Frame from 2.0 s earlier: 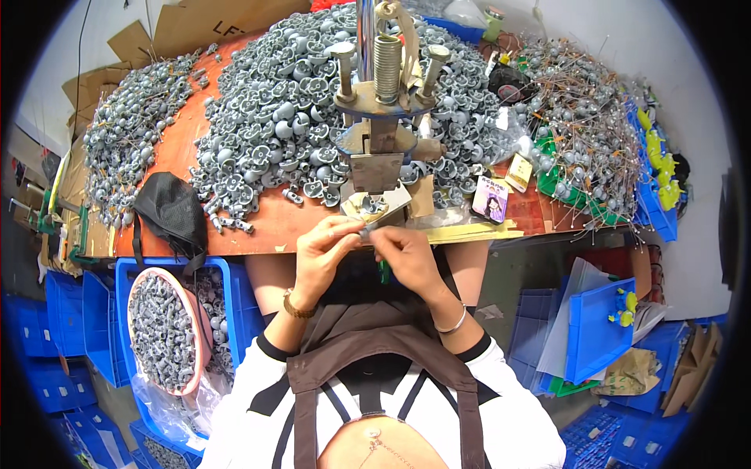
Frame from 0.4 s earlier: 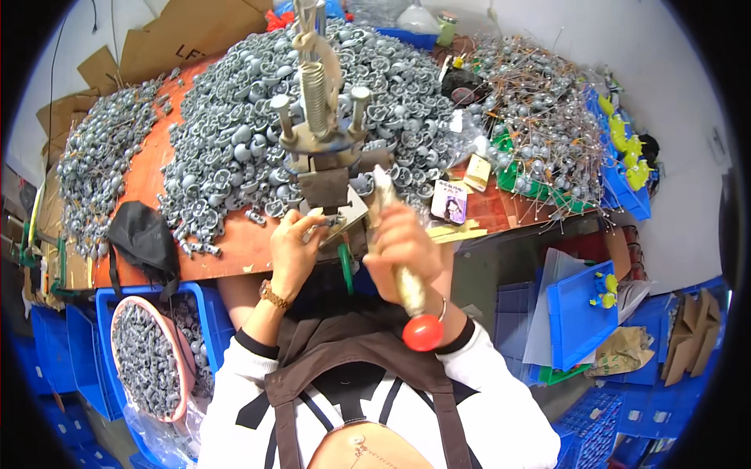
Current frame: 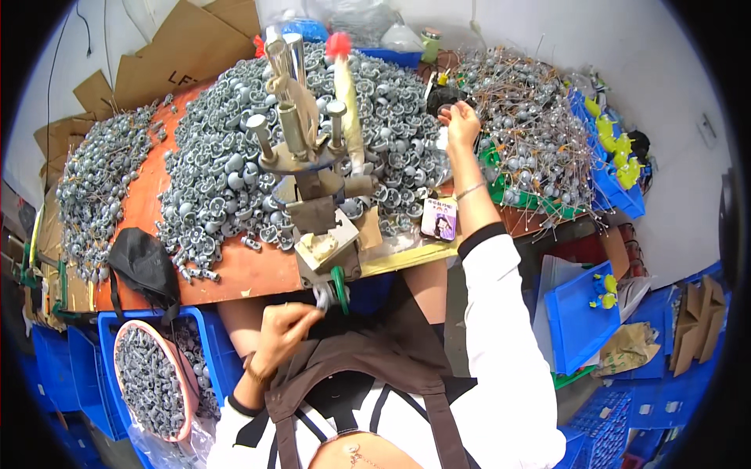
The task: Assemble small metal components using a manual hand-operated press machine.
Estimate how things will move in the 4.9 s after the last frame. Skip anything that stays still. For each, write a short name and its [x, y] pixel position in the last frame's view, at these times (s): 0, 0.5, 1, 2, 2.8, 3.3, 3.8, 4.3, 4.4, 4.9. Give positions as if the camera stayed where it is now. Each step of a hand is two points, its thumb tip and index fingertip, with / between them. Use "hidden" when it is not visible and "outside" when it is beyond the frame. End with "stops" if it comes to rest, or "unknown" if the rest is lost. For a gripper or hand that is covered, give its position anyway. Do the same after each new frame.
thin cord with gray ball: hidden hidden hidden [446, 110] [398, 285] [342, 280] [334, 278] [327, 280] stops
gray plastic half shell: hidden hidden hidden [252, 250] [317, 246] stops
small gray plastic connector: hidden hidden hidden hidden hidden hidden [294, 265] [307, 275] [309, 272] [312, 272]
left hand: [317, 313]/[319, 315] [243, 280]/[212, 265] [240, 249]/[215, 230] [252, 259]/[249, 247] [287, 250]/[284, 234] [268, 259]/[268, 250] [299, 271]/[294, 254] [309, 278]/[305, 263] stops
right hand: [453, 105]/[452, 103] [472, 90]/[468, 93] [451, 106]/[452, 109] [456, 116]/[450, 126] [407, 272]/[397, 283] [347, 283]/[351, 288] [336, 281]/[346, 285] [331, 283]/[339, 284] [331, 278]/[336, 279] [327, 279]/[324, 286]

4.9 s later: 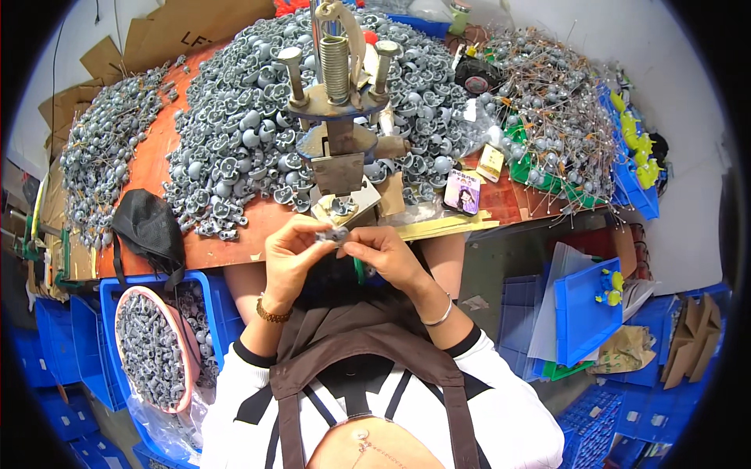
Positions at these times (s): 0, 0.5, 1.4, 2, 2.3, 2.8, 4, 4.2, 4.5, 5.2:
press lever with red knob: [381, 94] [381, 94] [381, 94] [379, 75] [429, 103] [374, 90] [374, 90] [374, 90] hidden hidden
thin cord with gray ball: [345, 244] [349, 240] [341, 218] [353, 227] [346, 227] [336, 261] hidden hidden hidden hidden
thin cord with gray ball: hidden hidden hidden hidden hidden hidden [492, 136] [488, 143] [451, 168] [410, 304]
gray plastic half shell: [343, 208] [343, 208] [343, 208] [342, 207] [335, 209] [340, 259] hidden hidden hidden hidden
gray plastic half shell: hidden hidden hidden hidden hidden hidden hidden hidden [251, 205] [349, 202]
small gray plastic connector: [332, 236] [334, 225] [336, 210] hidden hidden hidden hidden hidden hidden hidden
left hand: [330, 242]/[326, 226] [338, 245]/[344, 224] [333, 218]/[327, 208] [341, 215]/[335, 204] [337, 215]/[332, 203] [332, 280]/[333, 288] [248, 204]/[246, 187] [244, 207]/[239, 193] [256, 211]/[252, 196] [350, 215]/[353, 204]
right hand: [347, 244]/[343, 251] [352, 237]/[351, 239] [345, 217]/[350, 216] [382, 50]/[367, 50] [402, 132]/[403, 108] [452, 101]/[453, 94] [487, 138]/[488, 136] [502, 134]/[505, 135] [463, 166]/[469, 148] [412, 265]/[413, 271]

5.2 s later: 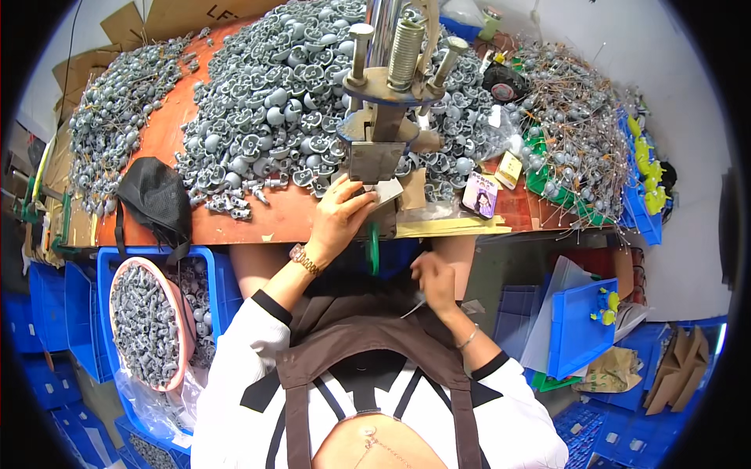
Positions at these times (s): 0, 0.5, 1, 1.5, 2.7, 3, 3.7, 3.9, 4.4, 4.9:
press lever with red knob: hidden hidden hidden hidden hidden hidden [422, 70] [455, 190] [413, 74] [413, 74]
thin cord with gray ball: [418, 300] [444, 273] [371, 238] [373, 236] [380, 223] [354, 219] [377, 216] [365, 210] [348, 267] hidden
gray plastic half shell: [368, 191] [364, 195] [364, 195] [364, 195] [364, 195] [364, 195] [371, 193] [357, 192] [341, 269] hidden
left hand: [368, 204]/[373, 194] [265, 199]/[271, 187] [328, 215]/[332, 204] [337, 220]/[341, 205] [323, 220]/[335, 198] [356, 221]/[349, 201] [359, 204]/[360, 190] [349, 207]/[348, 196] [327, 272]/[325, 279] [270, 216]/[239, 192]
right hand: [424, 261]/[424, 268] [452, 282]/[443, 286] [380, 244]/[385, 243] [383, 241]/[391, 244] [386, 206]/[383, 209] [366, 212]/[366, 207] [437, 79]/[428, 70] [417, 160]/[429, 139] [518, 99]/[523, 98] [535, 97]/[529, 101]

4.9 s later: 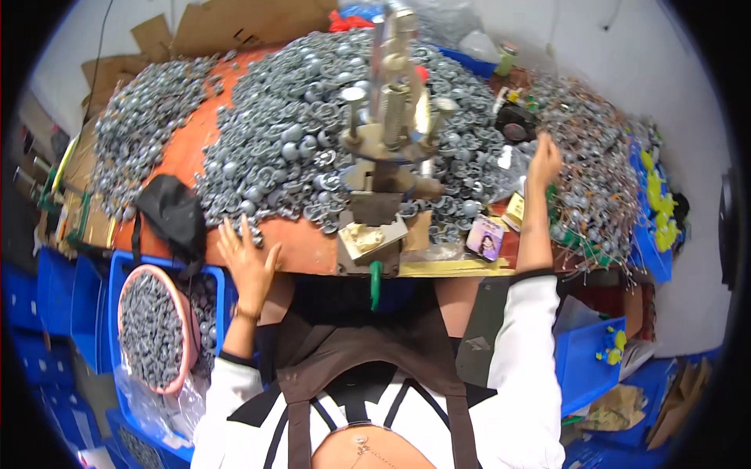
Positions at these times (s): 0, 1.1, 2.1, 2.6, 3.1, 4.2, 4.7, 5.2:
press lever with red knob: [422, 120] hidden hidden hidden hidden hidden [426, 128] [455, 191]
thin cord with gray ball: hidden [451, 240] [381, 271] [358, 279] [358, 284] [365, 246] [375, 254] [346, 245]
small gray plastic connector: hidden [288, 226] [289, 228] [327, 248] [325, 248] [358, 242] hidden hidden
left hand: [279, 246]/[251, 221] [370, 243]/[364, 224] [286, 249]/[291, 238] [319, 246]/[321, 236] [329, 251]/[323, 238] [357, 252]/[355, 239] [364, 244]/[364, 229] [346, 257]/[339, 258]
right hand: [542, 136]/[537, 140] [471, 239]/[457, 232] [388, 274]/[385, 273] [362, 283]/[372, 291] [362, 289]/[375, 296] [371, 247]/[372, 248] [437, 130]/[436, 116] [472, 157]/[481, 143]

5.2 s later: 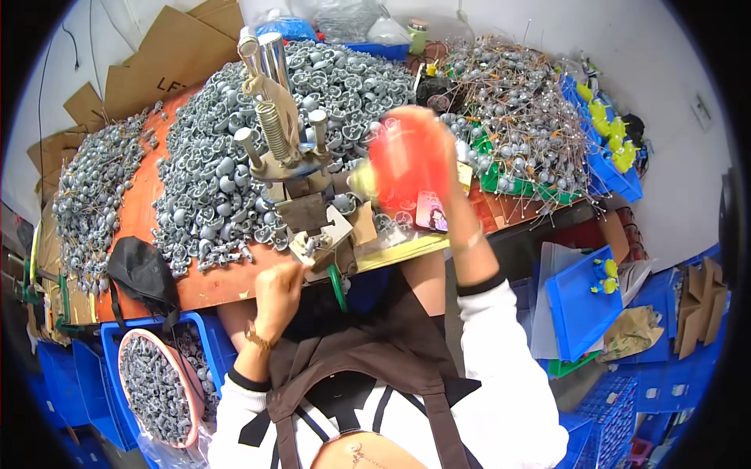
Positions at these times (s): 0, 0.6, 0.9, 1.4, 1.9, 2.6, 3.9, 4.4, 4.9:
press lever with red knob: [381, 176] [333, 126] stops
thin cord with gray ball: hidden [446, 109] [428, 150] [442, 173] [399, 258] [355, 268] [324, 271] [318, 263] [324, 251]
gray plastic half shell: hidden hidden hidden [300, 241] [320, 239] stops
left hand: [308, 266]/[303, 268] [262, 260]/[255, 251] [254, 213]/[244, 206] [305, 244]/[293, 238] [331, 247]/[331, 231] [256, 257]/[261, 249] [314, 276]/[322, 258] [304, 263]/[284, 240] [315, 258]/[311, 248]
right hand: [402, 140]/[407, 124] [458, 95]/[451, 93] [442, 142]/[432, 134] [452, 173]/[437, 165] [406, 237]/[392, 247] [363, 278]/[355, 280] [328, 275]/[333, 280] [328, 257]/[331, 254] [332, 258]/[336, 256]

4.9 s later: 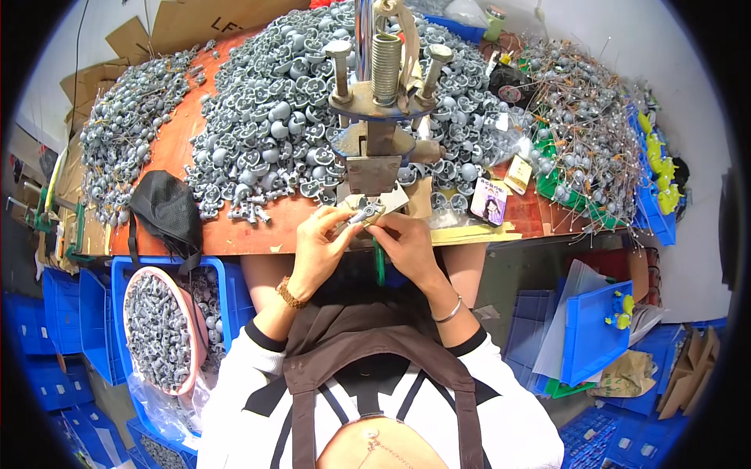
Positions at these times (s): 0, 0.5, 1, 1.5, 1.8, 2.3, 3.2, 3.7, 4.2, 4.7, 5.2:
press lever with red knob: [415, 84] [415, 84] [449, 65] [427, 81] stops
thin cord with gray ball: [367, 218] [378, 223] [377, 228] [352, 234] [360, 289] hidden hidden hidden hidden hidden hidden
thin cord with gray ball: hidden hidden hidden hidden hidden hidden hidden [448, 237] [390, 246] [354, 247] [351, 249]
gray plastic half shell: [370, 208] [369, 207] [367, 205] [355, 233] [334, 273] hidden hidden hidden hidden hidden hidden
small gray plastic connector: hidden hidden hidden hidden hidden hidden hidden hidden [269, 203] [323, 225] [340, 235]
left hand: [357, 225]/[355, 213] [363, 217]/[361, 203] [358, 217]/[355, 200] [348, 254]/[343, 264] [328, 278]/[330, 281] [266, 175]/[259, 163] [345, 205]/[339, 191] [286, 218]/[289, 198] [273, 225]/[281, 211] [311, 226]/[312, 208] [333, 234]/[337, 215]
right hand: [375, 228]/[379, 226] [406, 183]/[405, 185] [445, 68]/[439, 42] [497, 102]/[499, 94] [520, 94]/[517, 96] [511, 108]/[513, 105] [479, 226]/[461, 211] [445, 241]/[429, 234] [394, 258]/[388, 253] [360, 254]/[361, 254] [355, 251]/[360, 259]

